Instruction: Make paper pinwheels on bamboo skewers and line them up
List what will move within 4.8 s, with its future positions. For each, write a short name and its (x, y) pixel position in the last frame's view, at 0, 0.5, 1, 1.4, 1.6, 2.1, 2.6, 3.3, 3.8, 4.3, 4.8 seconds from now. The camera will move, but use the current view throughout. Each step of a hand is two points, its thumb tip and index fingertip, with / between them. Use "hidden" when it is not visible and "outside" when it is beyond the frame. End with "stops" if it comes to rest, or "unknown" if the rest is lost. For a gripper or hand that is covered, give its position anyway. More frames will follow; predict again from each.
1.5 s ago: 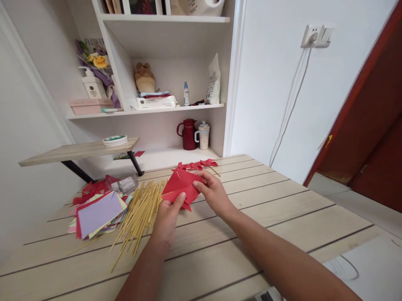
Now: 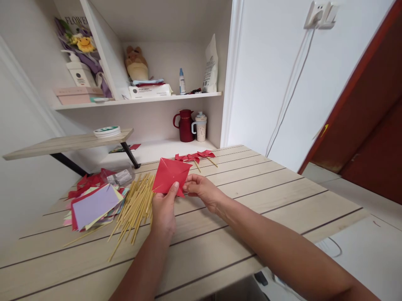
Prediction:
red paper pinwheel sheet: (171, 176) (172, 176) (169, 176) (172, 177) (171, 177) (170, 178) (191, 172) (187, 182) (182, 179) (172, 182) (170, 183)
left hand: (179, 183)/(175, 178) (178, 183)/(175, 179) (177, 182)/(174, 179) (179, 183)/(177, 181) (178, 183)/(175, 180) (179, 183)/(177, 179) (161, 176)/(176, 176) (174, 180)/(180, 173) (185, 184)/(183, 178) (170, 180)/(168, 177) (170, 181)/(167, 176)
right hand: (182, 188)/(185, 184) (181, 182)/(183, 183) (180, 184)/(182, 183) (181, 187)/(185, 191) (180, 187)/(187, 192) (181, 180)/(184, 184) (195, 167)/(195, 170) (190, 176)/(190, 174) (187, 175)/(190, 172) (186, 185)/(188, 168) (181, 193)/(175, 187)

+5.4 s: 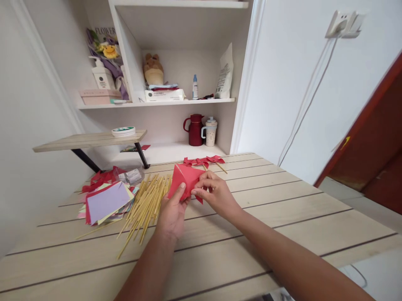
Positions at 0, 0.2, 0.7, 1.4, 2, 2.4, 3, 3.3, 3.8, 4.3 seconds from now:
red paper pinwheel sheet: (186, 181) (188, 180) (190, 180) (201, 190) (203, 190) (203, 180) (198, 184) stops
left hand: (187, 184)/(185, 178) (190, 184)/(189, 180) (195, 185)/(190, 180) (204, 194)/(199, 189) (203, 190)/(198, 186) (190, 182)/(190, 172) (194, 185)/(193, 183) (190, 183)/(191, 188) (194, 185)/(193, 186) (196, 186)/(193, 183)
right hand: (191, 190)/(194, 194) (192, 190)/(195, 193) (194, 189)/(198, 191) (204, 195)/(199, 168) (205, 196)/(206, 194) (205, 180)/(202, 179) (201, 186)/(199, 185) (202, 186)/(200, 187) (199, 189)/(195, 185) (195, 187)/(193, 185)

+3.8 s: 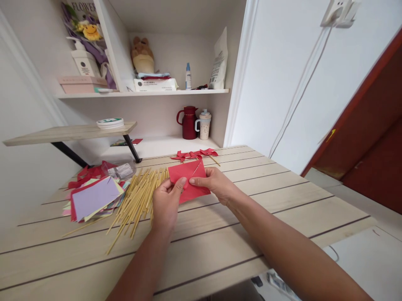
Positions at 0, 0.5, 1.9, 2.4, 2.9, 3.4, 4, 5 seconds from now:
red paper pinwheel sheet: (188, 180) (186, 179) (179, 178) (174, 177) (178, 176) (179, 176) (180, 177) (190, 180)
left hand: (185, 178)/(185, 179) (187, 179)/(185, 177) (182, 178)/(181, 176) (175, 177)/(176, 175) (183, 178)/(180, 176) (182, 178)/(181, 176) (182, 178)/(181, 176) (185, 182)/(187, 183)
right hand: (190, 181)/(187, 178) (186, 180)/(185, 178) (183, 185)/(184, 185) (183, 189)/(181, 184) (183, 183)/(187, 188) (184, 183)/(187, 186) (183, 183)/(188, 188) (189, 184)/(188, 182)

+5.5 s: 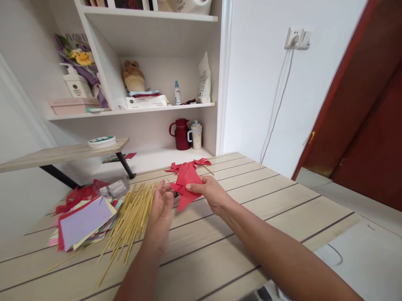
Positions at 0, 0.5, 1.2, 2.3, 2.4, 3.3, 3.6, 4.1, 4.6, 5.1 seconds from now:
red paper pinwheel sheet: (187, 186) (183, 192) (180, 194) (175, 197) (175, 196) (175, 195) (176, 195) (176, 196) (176, 196) (179, 194)
left hand: (167, 191)/(166, 180) (182, 194)/(178, 189) (180, 194)/(178, 195) (175, 194)/(173, 197) (175, 194)/(173, 197) stops
right hand: (186, 187)/(186, 187) (183, 193)/(182, 191) (180, 197)/(181, 196) (190, 201)/(183, 199) (190, 202)/(183, 200) (183, 199)/(186, 200) (183, 198)/(186, 200) (183, 197)/(188, 200) (182, 198)/(186, 201) (186, 191)/(184, 175)

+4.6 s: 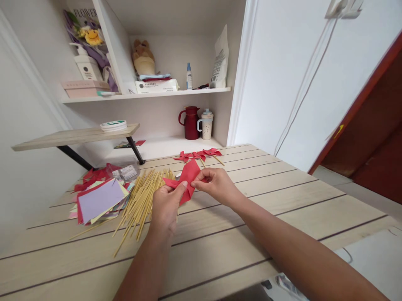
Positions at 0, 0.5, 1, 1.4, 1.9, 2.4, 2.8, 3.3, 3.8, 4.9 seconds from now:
red paper pinwheel sheet: (186, 181) (189, 180) (193, 182) (191, 180) (196, 170) (190, 176) (190, 177) (188, 178) (172, 177) (179, 177)
left hand: (189, 181)/(186, 183) (187, 182)/(186, 183) (190, 184)/(189, 184) (190, 179)/(188, 180) (190, 177)/(181, 169) (193, 179)/(188, 174) (190, 178)/(186, 176) (187, 179)/(182, 178) (171, 177)/(168, 180) (180, 178)/(178, 180)
right hand: (192, 184)/(196, 188) (198, 178)/(195, 162) (194, 186)/(193, 183) (193, 184)/(193, 184) (198, 172)/(198, 170) (191, 178)/(190, 176) (190, 178)/(191, 177) (189, 181)/(188, 178) (195, 171)/(190, 175) (191, 177)/(192, 177)

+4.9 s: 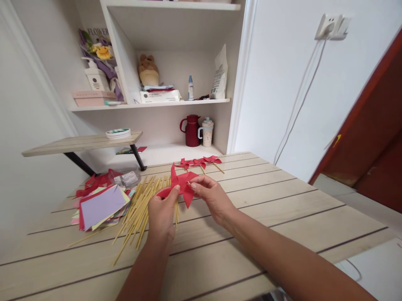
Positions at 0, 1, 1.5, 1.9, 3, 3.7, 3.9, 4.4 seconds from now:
red paper pinwheel sheet: (180, 185) (182, 185) (183, 185) (185, 186) (188, 188) (187, 186) (187, 186) (191, 186)
right hand: (191, 185)/(192, 185) (192, 188)/(194, 190) (198, 186)/(192, 185) (195, 191)/(188, 189) (195, 190)/(198, 193) (194, 185)/(196, 186) (202, 175)/(206, 159) (194, 191)/(191, 186)

